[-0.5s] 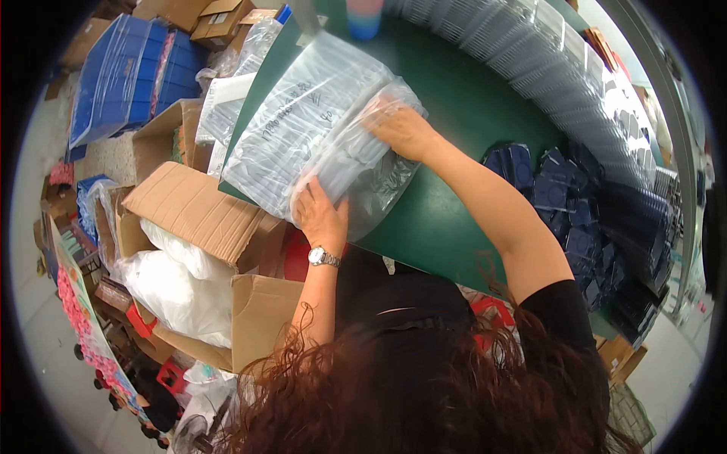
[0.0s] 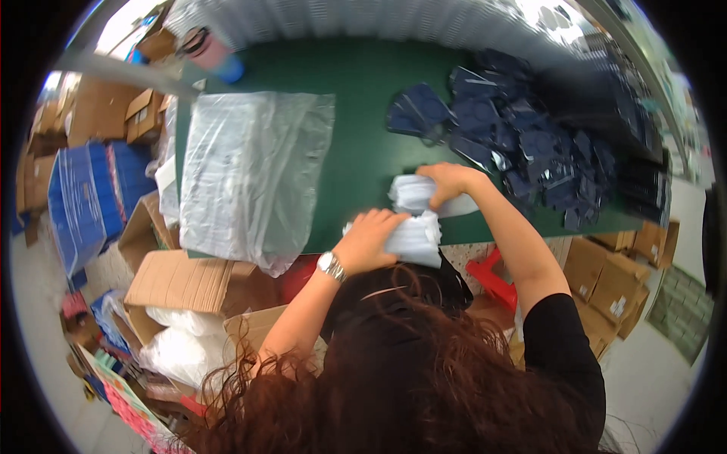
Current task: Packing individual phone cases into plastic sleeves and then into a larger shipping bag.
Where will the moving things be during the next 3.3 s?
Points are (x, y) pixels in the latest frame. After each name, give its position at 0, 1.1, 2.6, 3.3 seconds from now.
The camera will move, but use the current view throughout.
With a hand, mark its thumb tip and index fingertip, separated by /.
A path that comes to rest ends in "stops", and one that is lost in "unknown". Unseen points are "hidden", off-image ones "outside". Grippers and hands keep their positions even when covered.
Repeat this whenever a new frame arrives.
stack of translucent plastic sleeves: (413, 221) (400, 201) (407, 192) (391, 188)
left hand: (391, 254)/(402, 219) (354, 170)/(350, 174) (370, 182)/(368, 181) (341, 180)/(339, 179)
right hand: (434, 207)/(418, 174) (437, 169)/(435, 164) (442, 175)/(434, 163) (508, 136)/(502, 127)

